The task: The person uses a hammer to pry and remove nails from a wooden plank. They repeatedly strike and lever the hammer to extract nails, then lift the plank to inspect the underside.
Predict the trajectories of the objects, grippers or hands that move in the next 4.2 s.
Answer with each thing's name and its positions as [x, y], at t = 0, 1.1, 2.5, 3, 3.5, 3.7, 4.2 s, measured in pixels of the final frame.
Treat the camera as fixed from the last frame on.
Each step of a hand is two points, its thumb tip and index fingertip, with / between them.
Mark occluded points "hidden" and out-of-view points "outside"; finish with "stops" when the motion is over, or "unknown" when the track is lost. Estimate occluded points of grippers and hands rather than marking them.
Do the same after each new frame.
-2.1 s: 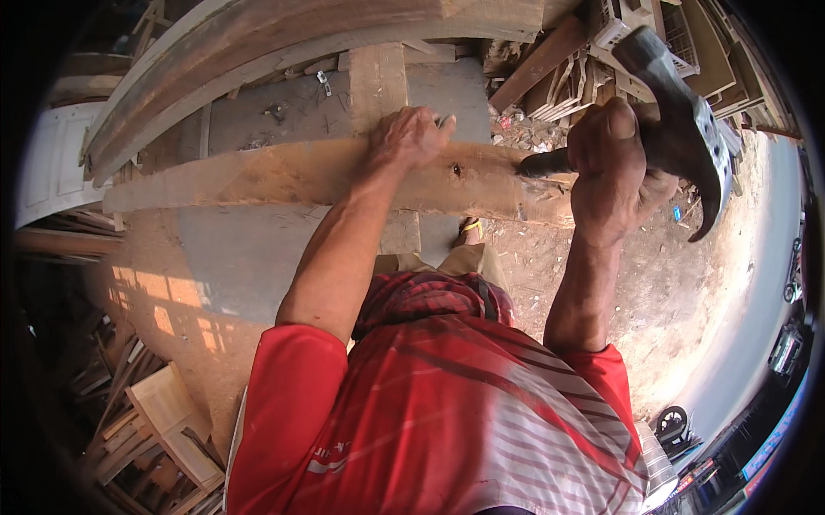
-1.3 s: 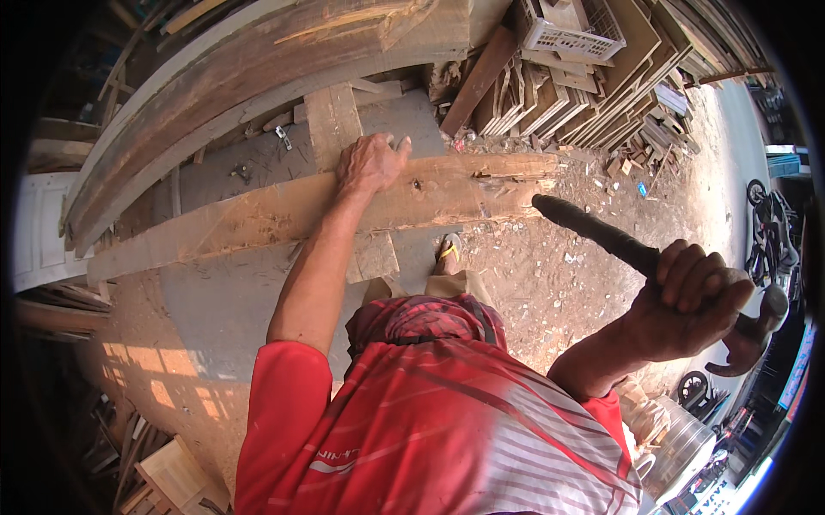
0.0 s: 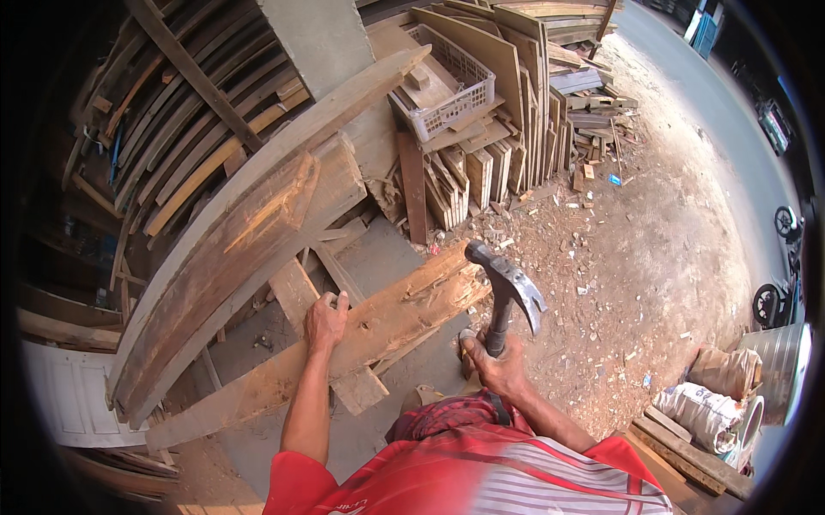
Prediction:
claw hammer with black handle: [500, 309] [571, 438] [563, 465] [475, 320] [473, 354] [546, 330] [485, 335]
left hand: [345, 293]/[338, 304] [343, 285]/[342, 287] [343, 286]/[342, 293] [347, 284]/[346, 291] [343, 278]/[342, 280] [345, 286]/[344, 285] [341, 279]/[339, 277]
right hand: [467, 339]/[477, 343] [495, 423]/[499, 386] [517, 481]/[507, 412] [474, 382]/[486, 377] [470, 374]/[488, 381] [523, 394]/[521, 379] [476, 354]/[500, 357]

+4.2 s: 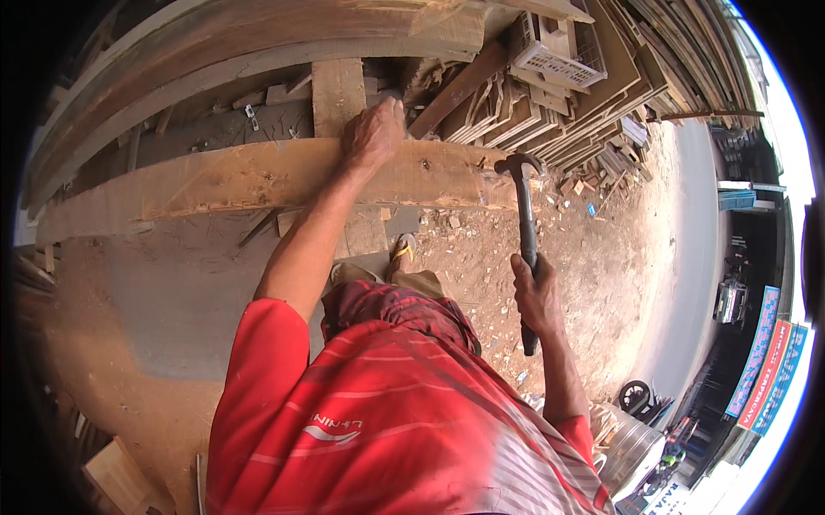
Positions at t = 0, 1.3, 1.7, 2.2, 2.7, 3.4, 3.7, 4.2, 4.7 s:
claw hammer with black handle: [527, 238] [539, 234] [736, 251] [729, 241] [631, 203] [654, 202] [644, 305] [463, 245] [440, 227]
left hand: [404, 107]/[391, 105] [398, 94]/[390, 101] [399, 100]/[388, 106] [394, 100]/[382, 104] [395, 97]/[384, 102] [393, 103]/[384, 108] [397, 103]/[386, 110] [400, 108]/[387, 114] [400, 124]/[378, 121]
right hand: [517, 250]/[522, 266] [535, 241]/[538, 260] [774, 275]/[735, 251] [750, 230]/[717, 224] [630, 227]/[614, 235] [623, 236]/[607, 242] [601, 279]/[590, 270] [453, 271]/[461, 278] [437, 257]/[442, 260]

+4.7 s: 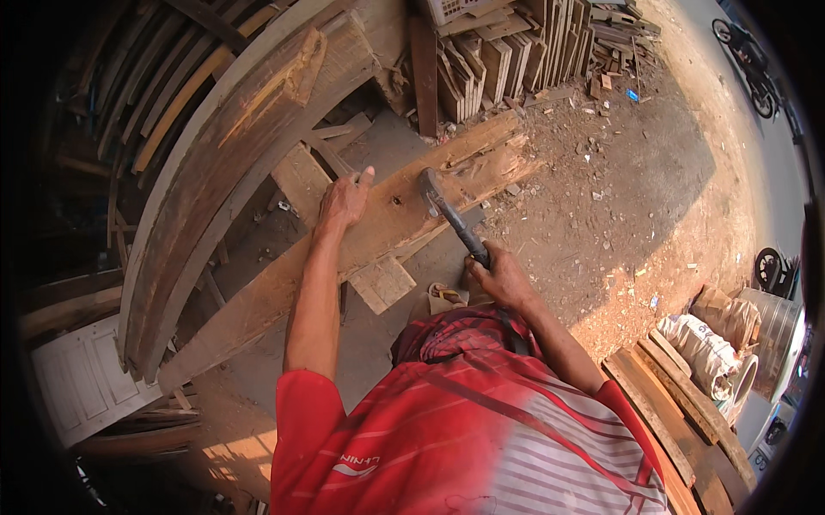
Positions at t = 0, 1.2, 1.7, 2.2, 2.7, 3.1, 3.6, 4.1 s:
claw hammer with black handle: [463, 232] [535, 228] [583, 230] [512, 226] [513, 221] [514, 220] hidden hidden
left hand: [370, 169]/[358, 173] [372, 172]/[363, 187] [371, 173]/[361, 187] [366, 164]/[353, 174] [539, 442]/outside outside/[444, 96] outside/[366, 149] outside/[282, 174]
right hand: [472, 262]/[483, 259] [511, 246]/[513, 258] [535, 235]/[534, 247] [505, 247]/[507, 250] [508, 244]/[513, 249] [502, 239]/[511, 251] stops

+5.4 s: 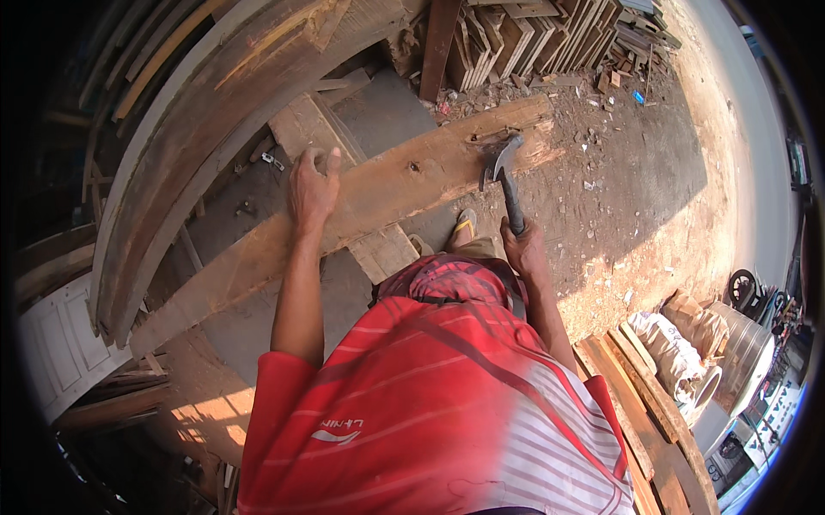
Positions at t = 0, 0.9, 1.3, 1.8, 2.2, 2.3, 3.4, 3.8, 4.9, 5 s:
claw hammer with black handle: [512, 203] [511, 207] [530, 216] [534, 208] [602, 162] [617, 143] [541, 167] [559, 144] [565, 132] [566, 132]
left hand: [340, 153]/[318, 152] [491, 150]/[495, 124] [500, 140]/[504, 129] [500, 135]/[495, 121] [396, 134]/[381, 127] [400, 133]/[384, 127] [397, 131]/[386, 133] stops
right hand: [504, 221]/[509, 231] [510, 226]/[513, 231] [523, 235]/[523, 238] [530, 230]/[532, 231] [588, 178]/[588, 185] [596, 158]/[594, 169] [546, 192]/[551, 190] [555, 174]/[565, 177] [582, 160]/[593, 157] [579, 163]/[590, 162]

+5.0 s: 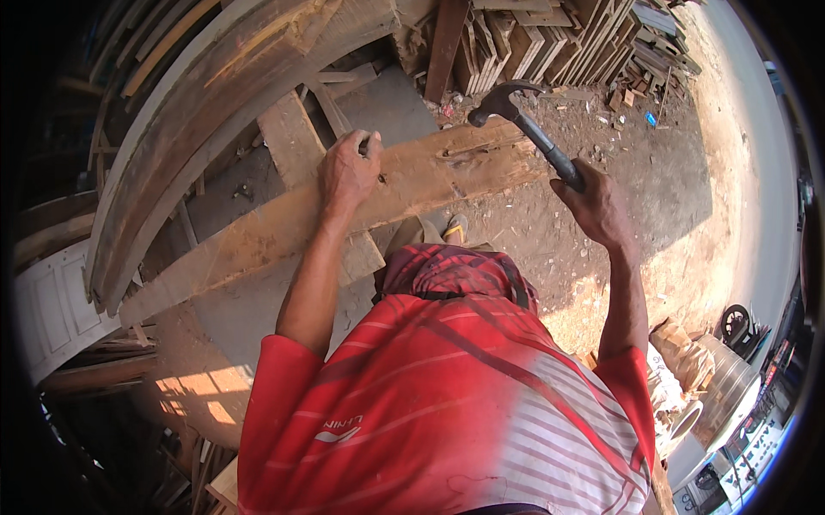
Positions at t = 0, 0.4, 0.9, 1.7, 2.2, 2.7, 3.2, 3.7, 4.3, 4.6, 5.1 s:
claw hammer with black handle: [549, 149] [687, 169] [664, 129] [393, 157] [375, 170] [351, 198] [368, 168] [473, 15] [353, 200] [364, 184] [456, 74]
left hand: [377, 135]/[367, 141] [376, 136]/[365, 143] [380, 135]/[369, 143] [279, 138]/[315, 106] [322, 172]/[322, 148] [270, 223]/[287, 219] [315, 177]/[323, 148] unknown
right hand: [559, 184]/[573, 184] [634, 177]/[632, 172] [598, 76]/[593, 71] [384, 149]/[401, 138] [373, 171]/[375, 150] [355, 207]/[349, 190] [375, 174]/[383, 154] [436, 22]/[450, 44] [358, 198]/[361, 175] [375, 181]/[378, 161] [428, 94]/[441, 85]

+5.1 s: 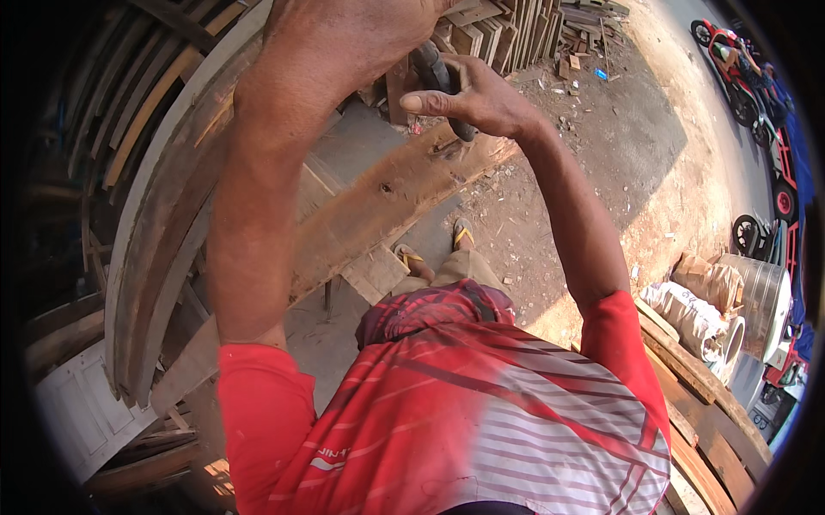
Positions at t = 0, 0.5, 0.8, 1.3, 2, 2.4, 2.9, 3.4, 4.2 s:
claw hammer with black handle: [432, 67] [426, 45] [376, 73] [366, 123] [386, 223] [380, 108] [495, 78] [395, 70] [408, 53]
left hand: outside outside outside/[303, 1] [283, 70]/[269, 93] [306, 273]/[313, 282] [319, 65]/[301, 69] [478, 53]/[455, 29] outside outside
right hand: [412, 92]/[416, 88] [454, 101]/[467, 99] [457, 98]/[464, 104] [462, 98]/[464, 103] [470, 101]/[476, 108] [467, 97]/[472, 106] [462, 100]/[463, 102] stops

